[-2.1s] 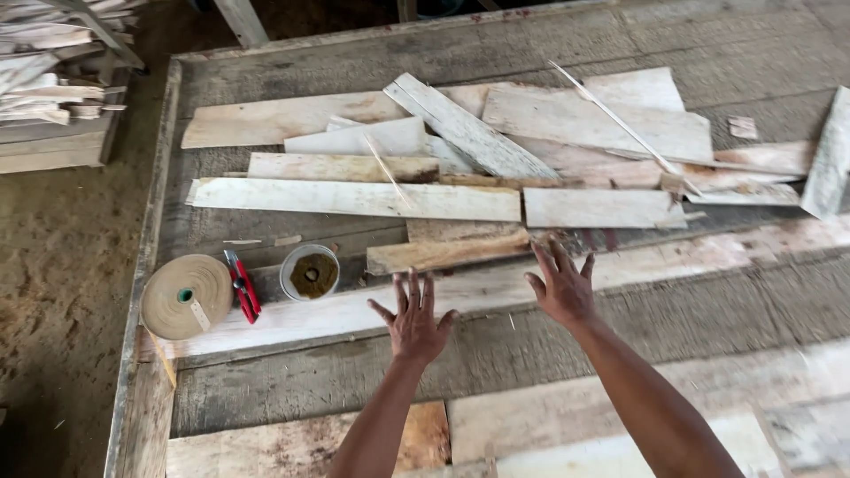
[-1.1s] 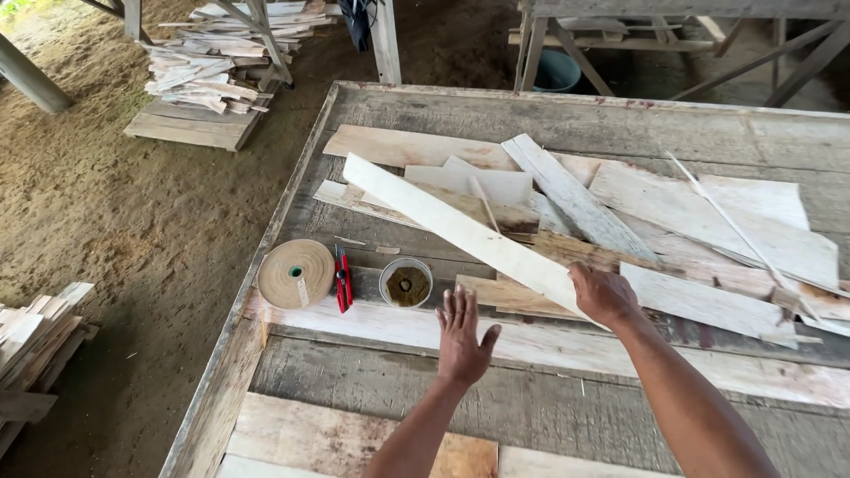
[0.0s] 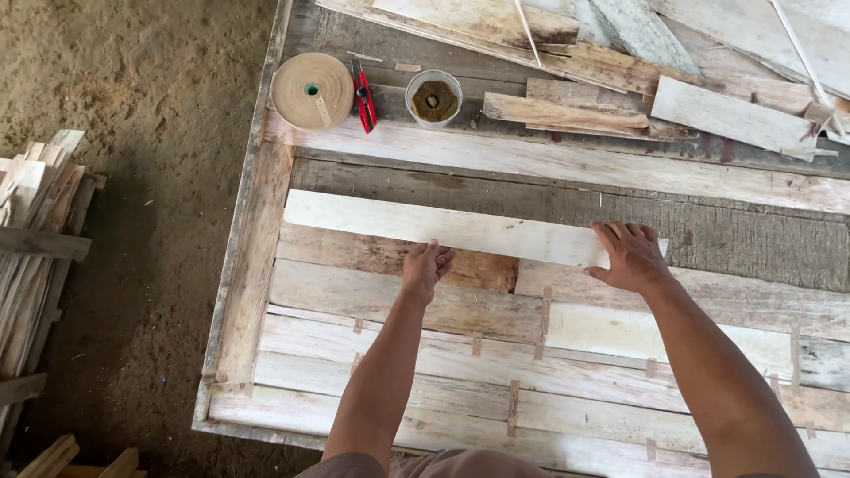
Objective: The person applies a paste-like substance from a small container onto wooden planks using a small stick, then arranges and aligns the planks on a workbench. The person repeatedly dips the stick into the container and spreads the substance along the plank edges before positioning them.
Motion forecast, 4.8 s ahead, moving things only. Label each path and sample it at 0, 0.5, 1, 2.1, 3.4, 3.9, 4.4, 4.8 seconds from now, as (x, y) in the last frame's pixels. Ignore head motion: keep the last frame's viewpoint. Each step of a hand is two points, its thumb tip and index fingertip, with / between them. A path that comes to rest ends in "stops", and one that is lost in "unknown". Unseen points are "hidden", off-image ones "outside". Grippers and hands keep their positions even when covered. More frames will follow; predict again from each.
long white wooden plank: (471, 231) (469, 212) (475, 209) (467, 206) (472, 202) (472, 186) (473, 168) (476, 169)
left hand: (431, 239)/(436, 246) (435, 229)/(435, 238) (449, 236)/(455, 200) (447, 232)/(459, 206) (456, 233)/(454, 198) (437, 207)/(437, 182) (433, 197)/(424, 164) (428, 191)/(422, 163)
right hand: (589, 268)/(590, 223) (580, 254)/(579, 212) (582, 253)/(585, 212) (579, 248)/(576, 219) (582, 247)/(578, 221) (575, 231)/(573, 204) (574, 212)/(575, 187) (577, 212)/(576, 187)

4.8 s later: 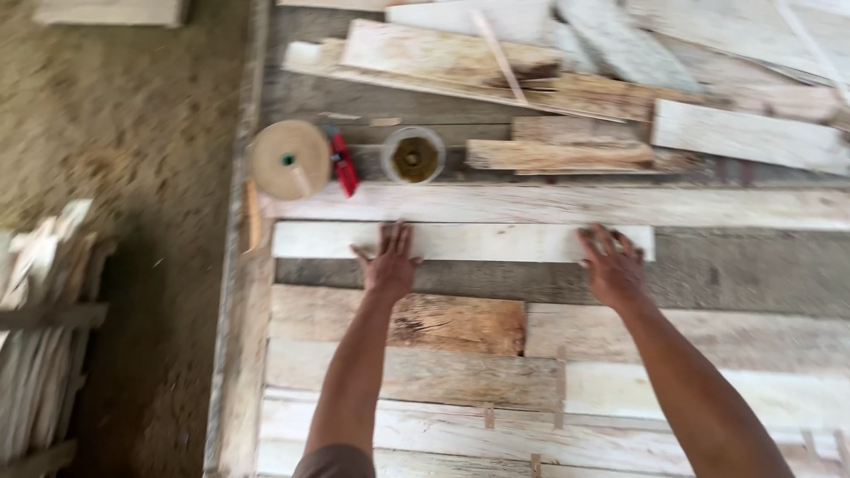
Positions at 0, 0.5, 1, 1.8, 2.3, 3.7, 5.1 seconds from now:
left hand: (419, 256)/(409, 226) (417, 254)/(408, 224) (409, 249)/(389, 218) (314, 256)/(282, 244) (318, 250)/(282, 238) (356, 249)/(324, 220) (460, 259)/(457, 229)
right hand: (584, 260)/(579, 232) (582, 257)/(576, 228) (598, 252)/(603, 225) (621, 253)/(656, 241) (621, 253)/(640, 246) (624, 252)/(643, 232) (532, 257)/(541, 227)

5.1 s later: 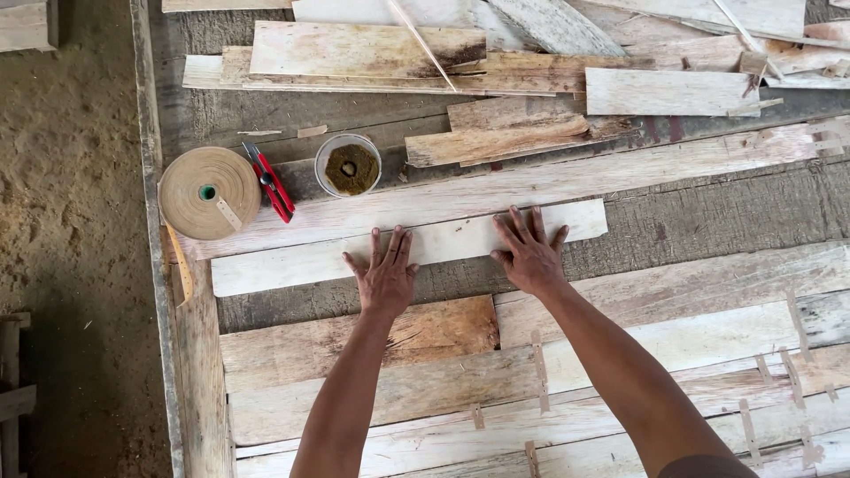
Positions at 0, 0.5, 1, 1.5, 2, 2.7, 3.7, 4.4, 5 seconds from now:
long yellowish-brown streaked plank: (505, 72) (505, 72) (505, 72) (505, 72) (505, 72) (505, 72) (505, 69) (438, 46) (401, 200)
short white wooden plank: (672, 93) (672, 93) (672, 93) (672, 93) (672, 93) (672, 93) (672, 93) (729, 57) (736, 137)
left hand: (418, 264)/(409, 233) (415, 261)/(407, 232) (417, 260)/(409, 232) (417, 263)/(408, 232) (414, 262)/(405, 233) (417, 260)/(410, 232) (509, 141)/(493, 117) (496, 155)/(467, 134) (420, 222)/(423, 210)
right hand: (490, 249)/(494, 216) (488, 248)/(491, 215) (492, 248)/(494, 215) (490, 247)/(493, 215) (489, 250)/(492, 217) (511, 237)/(507, 202) (567, 83)/(555, 82) (663, 29)/(647, 17) (619, 144)/(615, 143)

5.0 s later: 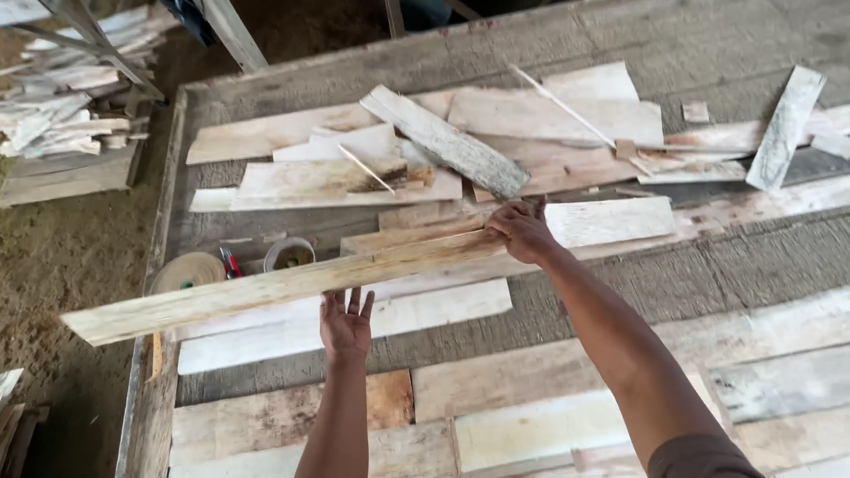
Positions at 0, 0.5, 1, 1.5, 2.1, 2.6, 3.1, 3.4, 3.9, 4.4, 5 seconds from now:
long yellowish-brown streaked plank: (312, 279) (348, 349) (361, 346) (367, 347) (363, 350) (383, 348) (398, 347) (395, 347) (386, 350) (375, 355) (375, 353)
short white wooden plank: (608, 220) (610, 258) (611, 258) (614, 256) (596, 202) (602, 222) stops
left hand: (326, 296)/(331, 286) (329, 375)/(327, 367) (336, 376)/(332, 365) (343, 370)/(342, 361) (340, 373)/(340, 364) (350, 375)/(350, 366) (342, 376)/(354, 384) (339, 379)/(315, 365) (346, 376)/(313, 367) (354, 377)/(306, 372) (358, 376)/(304, 370)
right hand: (488, 229)/(488, 229) (543, 302)/(558, 295) (570, 298)/(570, 308) (579, 293)/(587, 300) (558, 273)/(567, 264) (555, 318)/(575, 301) (547, 325)/(571, 308) (540, 322)/(562, 305) (545, 323)/(564, 309) (536, 327)/(554, 312) (553, 311)/(571, 300)

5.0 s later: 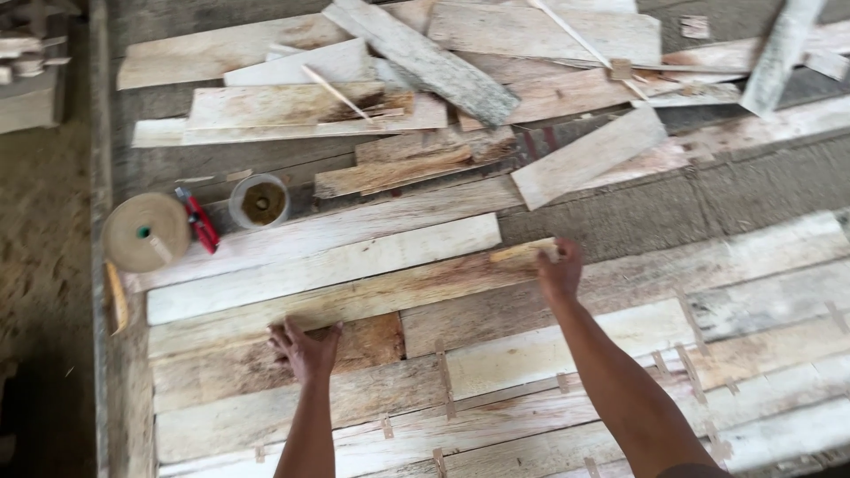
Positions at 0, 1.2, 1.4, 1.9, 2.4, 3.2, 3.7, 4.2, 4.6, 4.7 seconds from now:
long yellowish-brown streaked plank: (359, 296) (372, 237) (415, 170) (457, 84) (467, 96) stops
narrow pale grained plank: (162, 133) (162, 133) (162, 133) (162, 133) (292, 131) (296, 131) (327, 228) (379, 308) (366, 290) (363, 290)
left hand: (344, 320)/(286, 317) (299, 266)/(236, 288) (342, 191)/(281, 189) (361, 108)/(337, 92) (337, 130)/(329, 148) (337, 137)/(335, 135) (386, 232)/(382, 238) (267, 361)/(254, 365) (241, 340)/(215, 340) (234, 342)/(203, 343)
right hand: (540, 247)/(558, 236) (563, 216)/(545, 219) (559, 170)/(549, 175) (530, 107)/(526, 107) (444, 105)/(445, 109) (455, 82)/(453, 82) (509, 192)/(510, 196) (524, 255)/(531, 258) (508, 255)/(529, 249) (508, 256)/(528, 247)

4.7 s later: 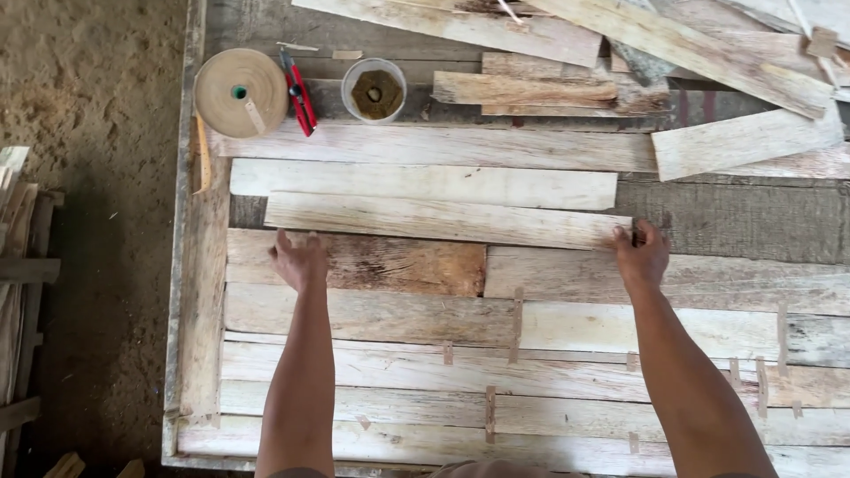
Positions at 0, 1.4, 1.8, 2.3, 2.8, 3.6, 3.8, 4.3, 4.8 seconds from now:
narrow pale grained plank: (448, 220) (435, 227) (435, 225) (436, 226) (435, 224) (425, 223) (411, 225) stops
left hand: (314, 238)/(282, 231) (394, 239)/(366, 195) (399, 239)/(371, 199) (398, 241)/(369, 198) (388, 236)/(365, 198) (372, 229)/(357, 194) (362, 232)/(348, 195) (365, 239)/(345, 197) (376, 237)/(343, 197)
right hand: (618, 228)/(641, 224) (599, 243)/(621, 229) (597, 237)/(619, 226) (594, 236)/(616, 226) (586, 236)/(610, 227) (580, 237)/(601, 228) (576, 240)/(601, 228) (568, 237)/(597, 224) (569, 235)/(596, 222)

